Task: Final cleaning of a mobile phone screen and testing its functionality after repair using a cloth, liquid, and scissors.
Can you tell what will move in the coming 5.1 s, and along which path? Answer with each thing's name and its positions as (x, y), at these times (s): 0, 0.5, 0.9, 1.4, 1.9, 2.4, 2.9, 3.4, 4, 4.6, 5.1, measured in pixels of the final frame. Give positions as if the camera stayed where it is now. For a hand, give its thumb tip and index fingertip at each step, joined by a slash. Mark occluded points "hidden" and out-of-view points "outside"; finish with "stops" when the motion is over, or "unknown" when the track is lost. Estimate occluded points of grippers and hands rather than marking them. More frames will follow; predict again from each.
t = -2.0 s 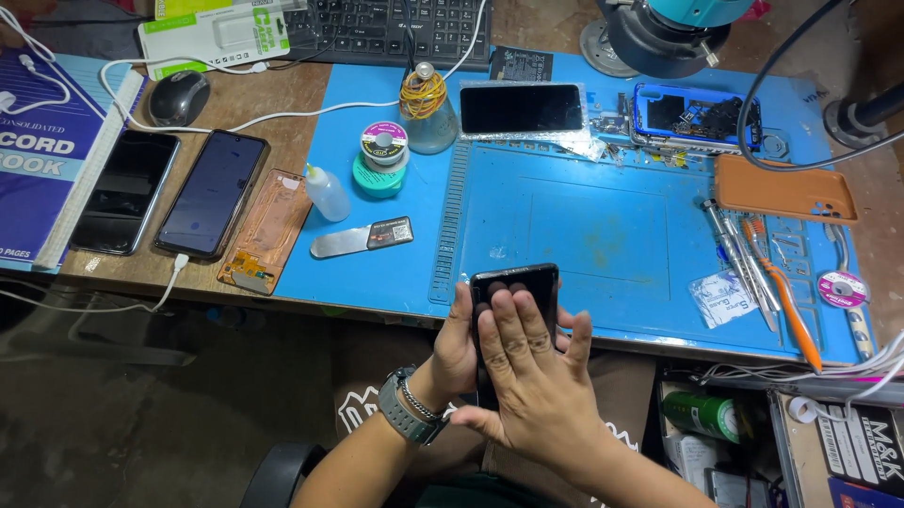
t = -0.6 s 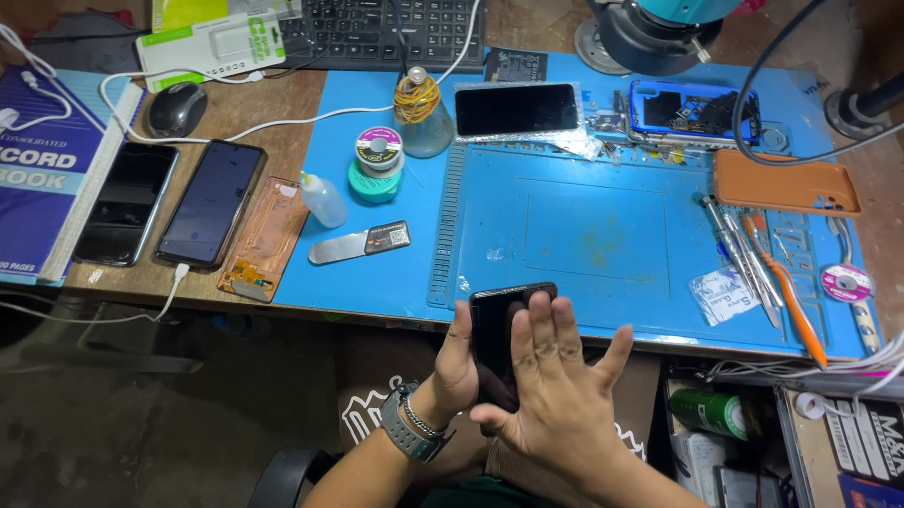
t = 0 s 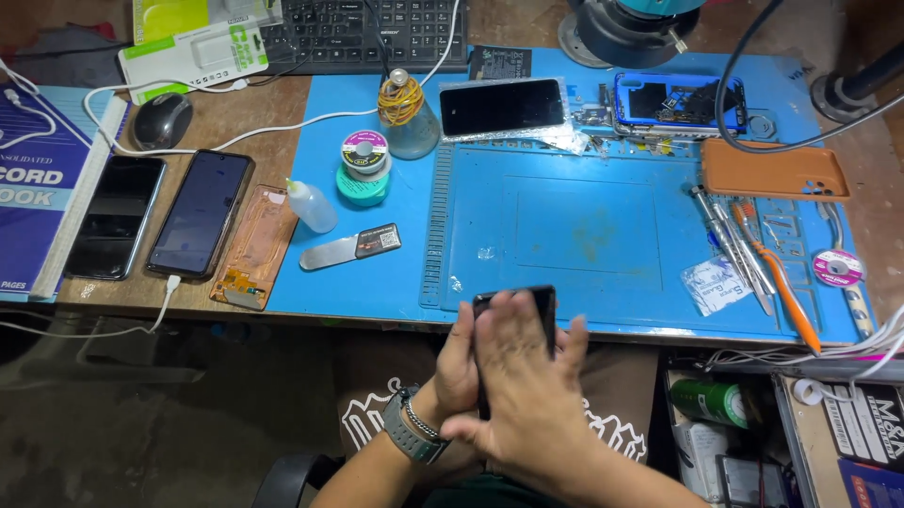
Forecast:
black Samsung smartphone: (516, 346) (516, 338) (461, 317) (480, 351) (458, 326) (457, 327) (481, 322) (464, 222) (479, 137) (494, 153) (496, 148)
left hand: (459, 300)/(544, 300) (460, 306)/(536, 302) (392, 270)/(493, 256) (436, 289)/(502, 270) (396, 280)/(496, 275) (393, 277)/(490, 271) (424, 287)/(516, 287) (405, 154)/(499, 158) (432, 62)/(510, 80) (453, 91)/(487, 97) (469, 100)/(461, 74)
right hand: (441, 437)/(484, 318) (430, 431)/(470, 308) (437, 491)/(457, 380) (444, 403)/(505, 283) (438, 474)/(459, 359) (422, 498)/(436, 379) (419, 467)/(448, 341) (548, 301)/(553, 270) (554, 121)/(481, 157) (537, 137)/(485, 153) (535, 145)/(486, 152)

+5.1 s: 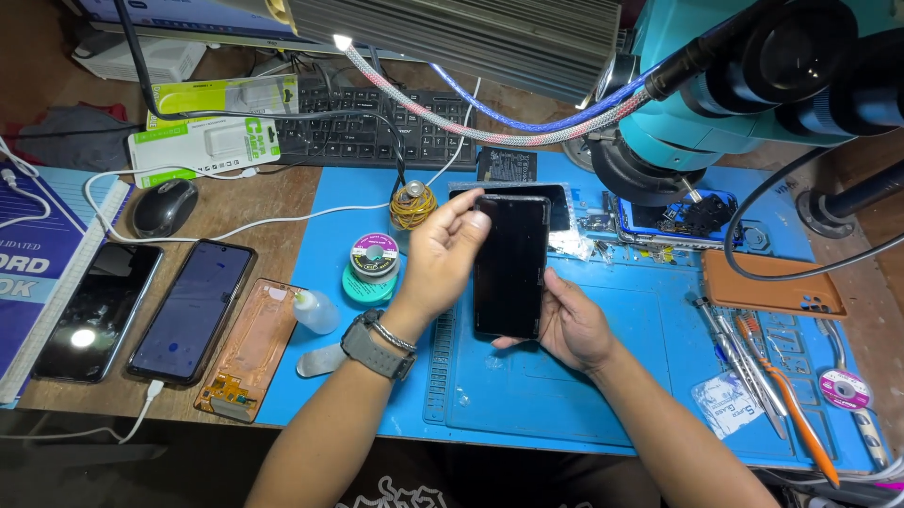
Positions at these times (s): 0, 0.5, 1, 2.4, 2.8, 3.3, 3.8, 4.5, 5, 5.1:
black Samsung smartphone: (510, 268) (518, 276) (523, 272) (549, 293) (551, 297) (551, 296) (550, 296) (547, 283) (528, 299) (525, 300)
left hand: (485, 224)/(476, 193) (530, 306)/(500, 192) (510, 312)/(506, 193) (505, 281)/(510, 233) (504, 285)/(513, 239) (505, 283)/(513, 237) (505, 282)/(511, 236) (510, 257)/(516, 227) (494, 243)/(499, 249) (485, 230)/(497, 240)
right hand: (549, 268)/(499, 271) (509, 338)/(518, 252) (518, 334)/(538, 248) (596, 294)/(530, 301) (602, 298)/(539, 314) (600, 294)/(533, 309) (597, 296)/(525, 298) (595, 271)/(517, 285) (568, 287)/(496, 301) (566, 289)/(494, 305)

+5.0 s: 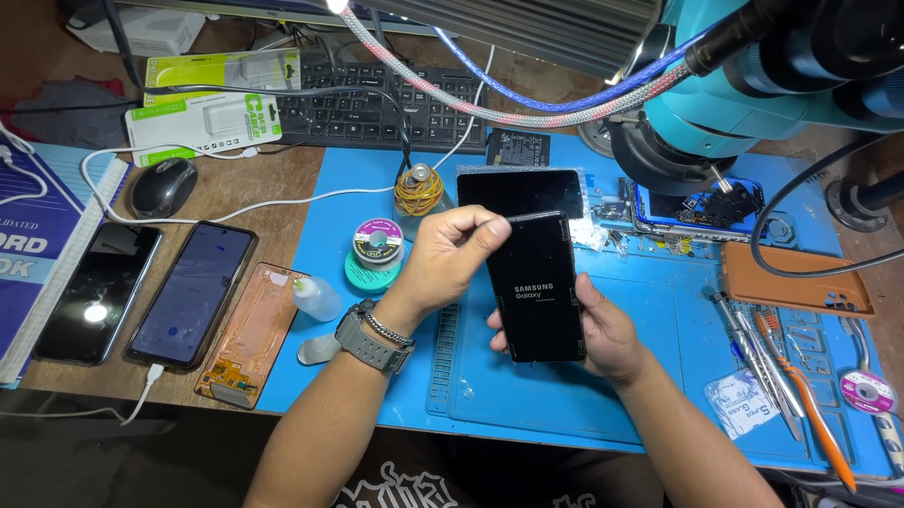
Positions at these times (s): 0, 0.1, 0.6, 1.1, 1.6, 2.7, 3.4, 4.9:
black Samsung smartphone: (537, 288) (534, 289) (531, 291) (534, 289) (538, 294) (568, 353) (552, 349) (562, 361)
left hand: (502, 228)/(507, 235) (493, 215)/(506, 225) (518, 272)/(516, 211) (493, 254)/(522, 206) (444, 195)/(457, 234) (512, 379)/(524, 306) (512, 377)/(523, 309) (500, 390)/(512, 317)
right hand: (580, 277)/(503, 289) (578, 279)/(500, 294) (573, 282)/(500, 286) (577, 280)/(501, 287) (566, 265)/(511, 297) (581, 373)/(597, 318) (530, 393)/(534, 332) (608, 406)/(623, 336)

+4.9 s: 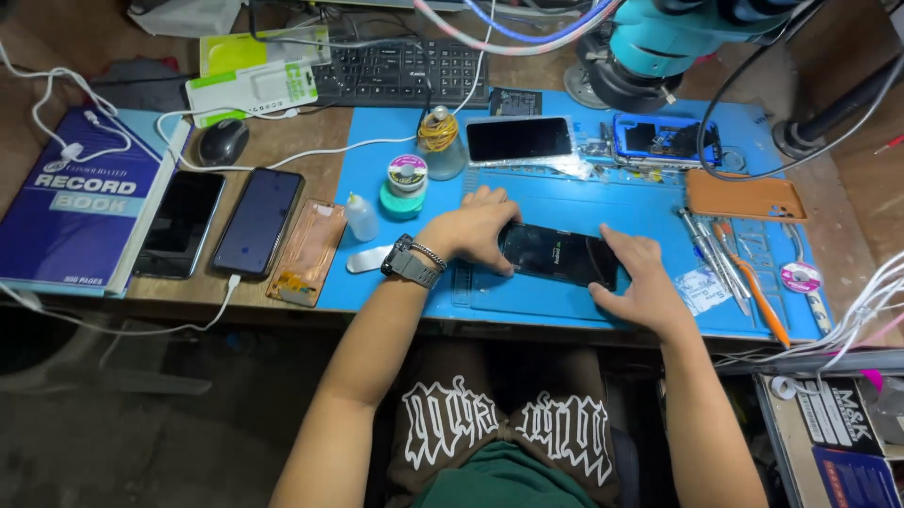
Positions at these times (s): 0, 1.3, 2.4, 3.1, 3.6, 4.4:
small plastic squeeze bottle: (360, 219) (360, 219) (425, 265) (648, 246) (539, 185) (501, 166)
solder spool stack on green jar: (404, 186) (404, 186) (404, 186) (404, 180) (412, 190) (445, 180)
left hand: (510, 276)/(516, 223) (478, 271)/(550, 239) (454, 283)/(439, 266) (420, 189)/(408, 171) (423, 215)/(406, 185) (441, 234)/(417, 175)
right hand: (595, 286)/(604, 228) (556, 304)/(573, 257) (538, 376)/(537, 353) (633, 259)/(667, 236) (531, 203)/(547, 172) (595, 221)/(600, 197)

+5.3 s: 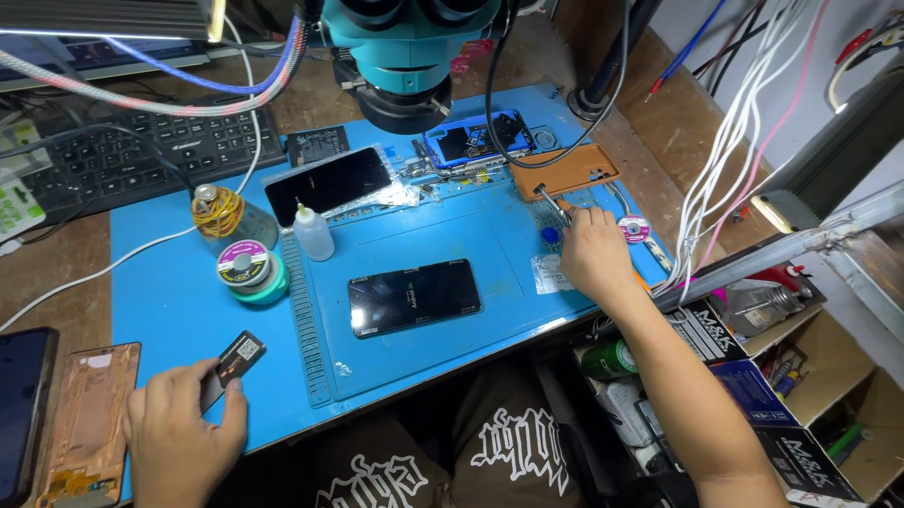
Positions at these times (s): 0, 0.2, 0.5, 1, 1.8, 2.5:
bunch of metal screwdrivers and tweezers: (568, 220) (595, 212) (603, 222) (604, 228) (612, 226) (616, 237)
orange-handled cutters: (621, 268) (588, 221) (594, 227) (598, 248) stops
right hand: (572, 231)/(577, 218) (604, 222)/(611, 214) (607, 230)/(614, 223) (615, 231)/(609, 226) (612, 192)/(614, 205) (632, 222)/(620, 222)

